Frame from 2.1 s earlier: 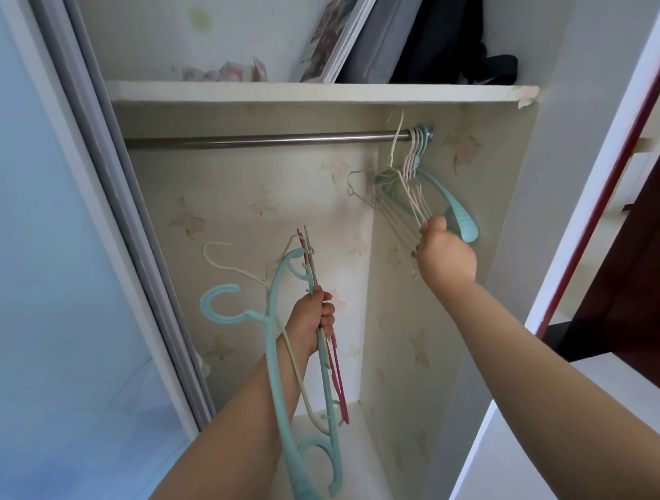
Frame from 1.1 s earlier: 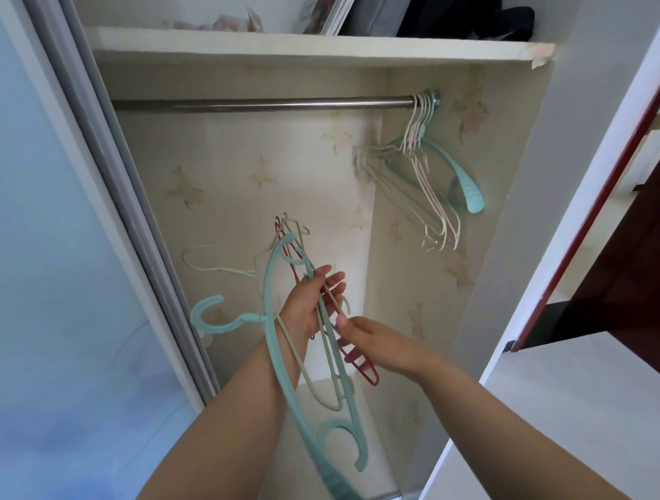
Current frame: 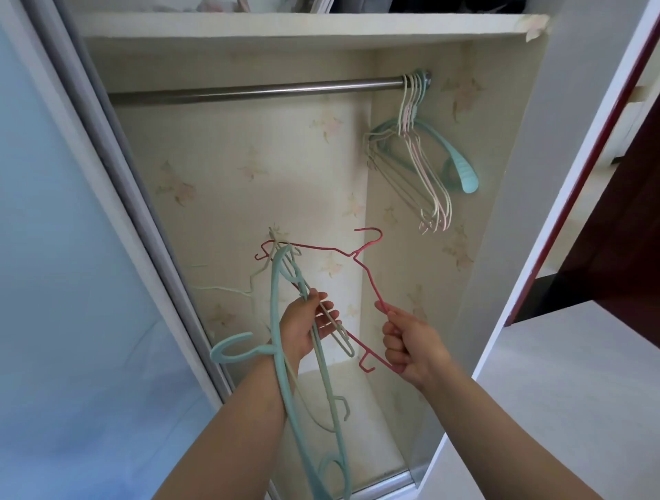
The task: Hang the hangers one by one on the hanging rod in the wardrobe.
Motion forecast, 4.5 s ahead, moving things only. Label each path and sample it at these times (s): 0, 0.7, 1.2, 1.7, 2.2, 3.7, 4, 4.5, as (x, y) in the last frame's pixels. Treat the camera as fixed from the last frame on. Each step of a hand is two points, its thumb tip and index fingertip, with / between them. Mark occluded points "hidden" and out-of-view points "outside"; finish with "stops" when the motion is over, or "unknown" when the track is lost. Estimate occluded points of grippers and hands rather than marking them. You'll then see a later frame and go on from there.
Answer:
red wire hanger: (345, 289) (361, 265) (377, 234) (382, 158) (405, 161) stops
cream wire hanger: (315, 299) (297, 290) (297, 295) (310, 239) (313, 237) (352, 162) (377, 156) (394, 168)
teal plastic hanger: (301, 371) (278, 369) (288, 343) (302, 305) (309, 309) (291, 320) (292, 306) (299, 318)
cream wire hanger: (284, 335) (263, 326) (267, 300) (278, 274) (284, 280) (272, 285) (275, 276) (283, 282)
left hand: (320, 291)/(328, 299) (296, 294)/(304, 294) (297, 269)/(295, 270) (310, 227)/(309, 231) (317, 237)/(315, 235) (268, 238)/(282, 255) (294, 232)/(306, 238) (289, 239)/(305, 247)
right hand: (391, 318)/(376, 308) (416, 297)/(404, 280) (417, 253)/(404, 236) (413, 175)/(406, 161) (421, 220)/(434, 194) (386, 233)/(402, 179) (413, 211)/(410, 160) (352, 242)/(384, 216)

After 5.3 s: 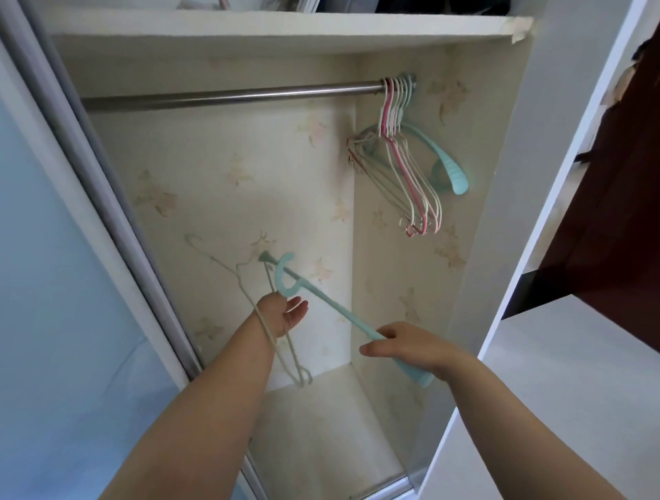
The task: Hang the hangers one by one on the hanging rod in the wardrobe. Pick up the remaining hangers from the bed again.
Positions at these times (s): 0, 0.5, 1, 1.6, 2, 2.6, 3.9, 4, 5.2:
teal plastic hanger: (338, 309) (367, 294) (359, 280) (367, 163) (378, 154) (385, 156) (385, 156) (385, 156) hidden
cream wire hanger: (268, 314) (268, 310) (265, 305) (263, 269) (266, 258) (271, 232) (365, 175) (365, 175) hidden
left hand: (290, 291)/(292, 293) (300, 273)/(307, 286) (293, 270)/(300, 273) (277, 245)/(292, 244) (276, 233)/(293, 236) (264, 232)/(283, 234) (352, 300)/(353, 302) (387, 319)/(390, 320) unknown
right hand: (359, 348)/(377, 352) (384, 345)/(423, 314) (381, 346)/(403, 307) (382, 176)/(379, 192) (386, 154)/(385, 168) (302, 296)/(309, 297) (407, 277)/(400, 295) (429, 319)/(421, 333) unknown

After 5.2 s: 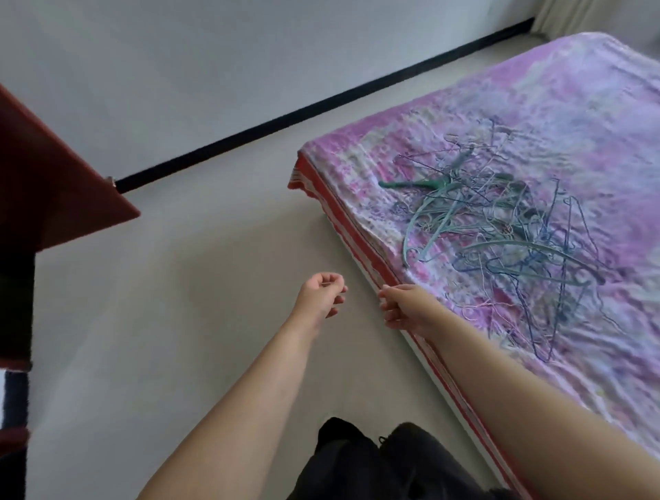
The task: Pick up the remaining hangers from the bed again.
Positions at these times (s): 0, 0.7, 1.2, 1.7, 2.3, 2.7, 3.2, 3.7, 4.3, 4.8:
bunch of blue, teal and white hangers: (521, 270) (521, 270) (521, 270) (533, 278) (518, 273) (508, 261) (534, 240) (562, 226) (560, 215) (566, 201)
pale pink wire hanger: hidden (484, 322) (484, 322) (484, 322) (474, 315) (471, 309) (487, 300) (509, 286) (529, 291) (554, 284)
left hand: (340, 277)/(341, 279) (466, 243)/(464, 244) (500, 262)/(480, 261) (506, 263)/(468, 262) (489, 254)/(461, 259) (477, 255)/(452, 247) (535, 235)/(516, 230) (590, 217)/(562, 225) (567, 203)/(583, 201) (556, 203)/(558, 198)
right hand: (382, 289)/(379, 297) (508, 267)/(526, 275) (536, 277)/(544, 283) (563, 288)/(579, 316) (523, 277)/(514, 286) (518, 261)/(507, 266) (528, 246)/(526, 247) (550, 220)/(543, 226) (553, 216)/(573, 211) (587, 186)/(565, 203)

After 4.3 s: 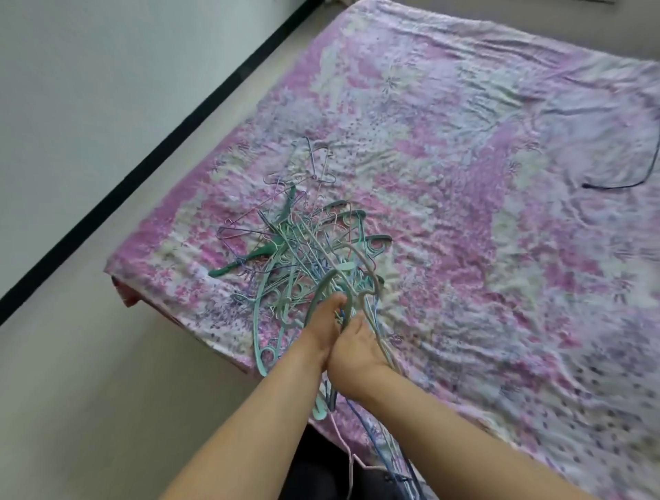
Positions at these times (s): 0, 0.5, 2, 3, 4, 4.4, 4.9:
bunch of blue, teal and white hangers: (351, 325) (328, 347) outside outside (22, 407) outside hidden
dark purple wire hanger: hidden hidden (354, 232) (288, 223) hidden hidden hidden
pale pink wire hanger: (351, 454) (358, 470) outside outside hidden hidden hidden
left hand: (352, 305)/(358, 314) (340, 312)/(338, 307) (38, 471)/(87, 428) outside outside outside unknown
right hand: (340, 337)/(364, 307) (284, 429)/(288, 429) (286, 272)/(271, 276) (286, 298)/(283, 305) (144, 420)/(195, 326) outside/(67, 439) outside

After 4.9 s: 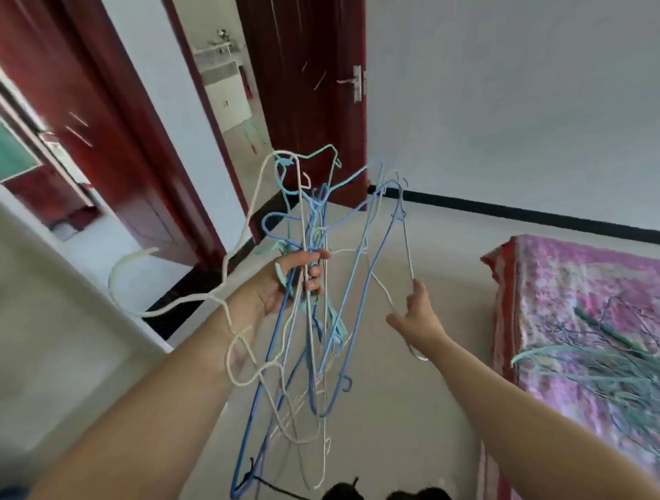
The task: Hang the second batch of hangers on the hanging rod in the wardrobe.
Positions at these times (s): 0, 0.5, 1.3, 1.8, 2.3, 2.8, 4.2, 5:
bunch of blue, teal and white hangers: (309, 294) (128, 366) (19, 395) outside outside outside outside outside
pale pink wire hanger: hidden hidden hidden hidden hidden outside outside (188, 473)
left hand: (318, 257)/(329, 259) (102, 331)/(114, 334) outside/(31, 362) outside/(13, 398) outside outside outside outside
right hand: (386, 317)/(413, 282) (255, 341)/(260, 298) (153, 286)/(115, 266) (141, 302)/(101, 286) (92, 353)/(66, 324) (135, 459)/(129, 413) outside (219, 464)/(198, 473)

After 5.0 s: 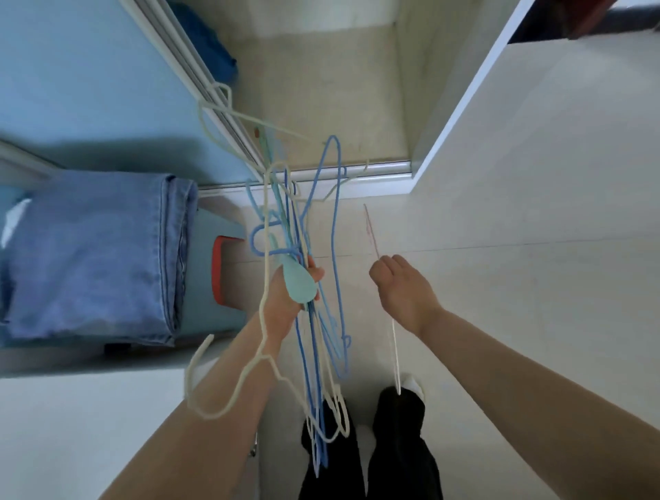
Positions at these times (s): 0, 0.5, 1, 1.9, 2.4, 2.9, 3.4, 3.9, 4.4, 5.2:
bunch of blue, teal and white hangers: (299, 273) (331, 228) hidden hidden hidden hidden hidden hidden hidden hidden
left hand: (317, 272)/(313, 268) (319, 312)/(335, 265) unknown

